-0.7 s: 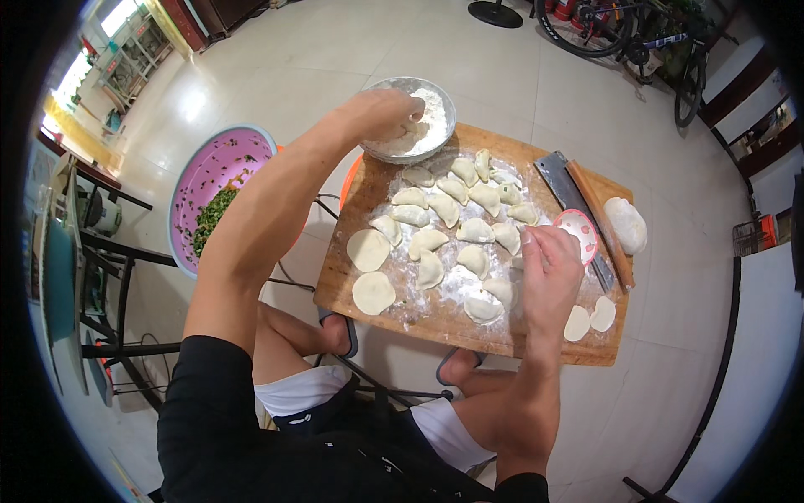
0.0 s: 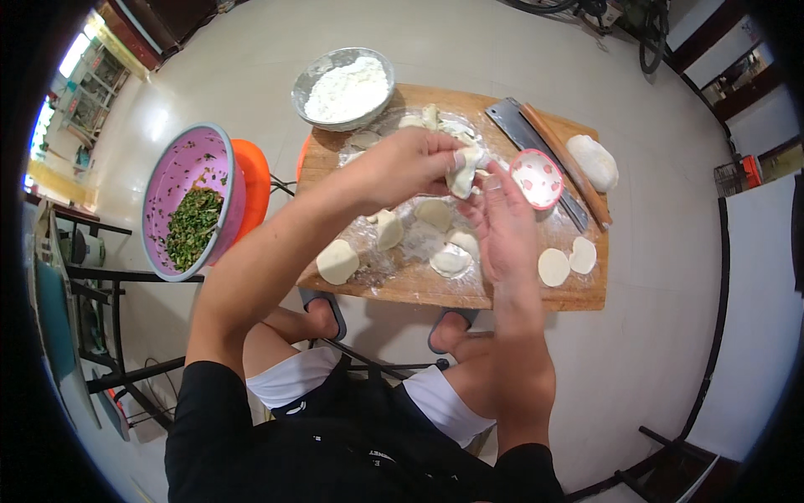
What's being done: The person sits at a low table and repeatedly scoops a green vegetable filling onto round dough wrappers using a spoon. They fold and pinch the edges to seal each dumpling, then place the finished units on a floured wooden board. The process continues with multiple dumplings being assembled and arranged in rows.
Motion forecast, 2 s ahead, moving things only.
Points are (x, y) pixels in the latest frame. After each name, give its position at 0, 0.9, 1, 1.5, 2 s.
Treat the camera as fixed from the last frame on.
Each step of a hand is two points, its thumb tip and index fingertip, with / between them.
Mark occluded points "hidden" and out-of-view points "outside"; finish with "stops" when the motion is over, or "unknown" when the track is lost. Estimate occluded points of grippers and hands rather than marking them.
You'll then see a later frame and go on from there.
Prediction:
folded white dumpling: (465, 171) (508, 222) (506, 227) (495, 231) (499, 236)
left hand: (468, 157)/(482, 164) (496, 223)/(528, 184) (495, 219)/(525, 193) (479, 231)/(484, 221) (478, 234)/(483, 227)
right hand: (489, 177)/(481, 162) (513, 222)/(509, 220) (513, 225)/(510, 222) (509, 236)/(510, 229) (533, 245)/(533, 240)

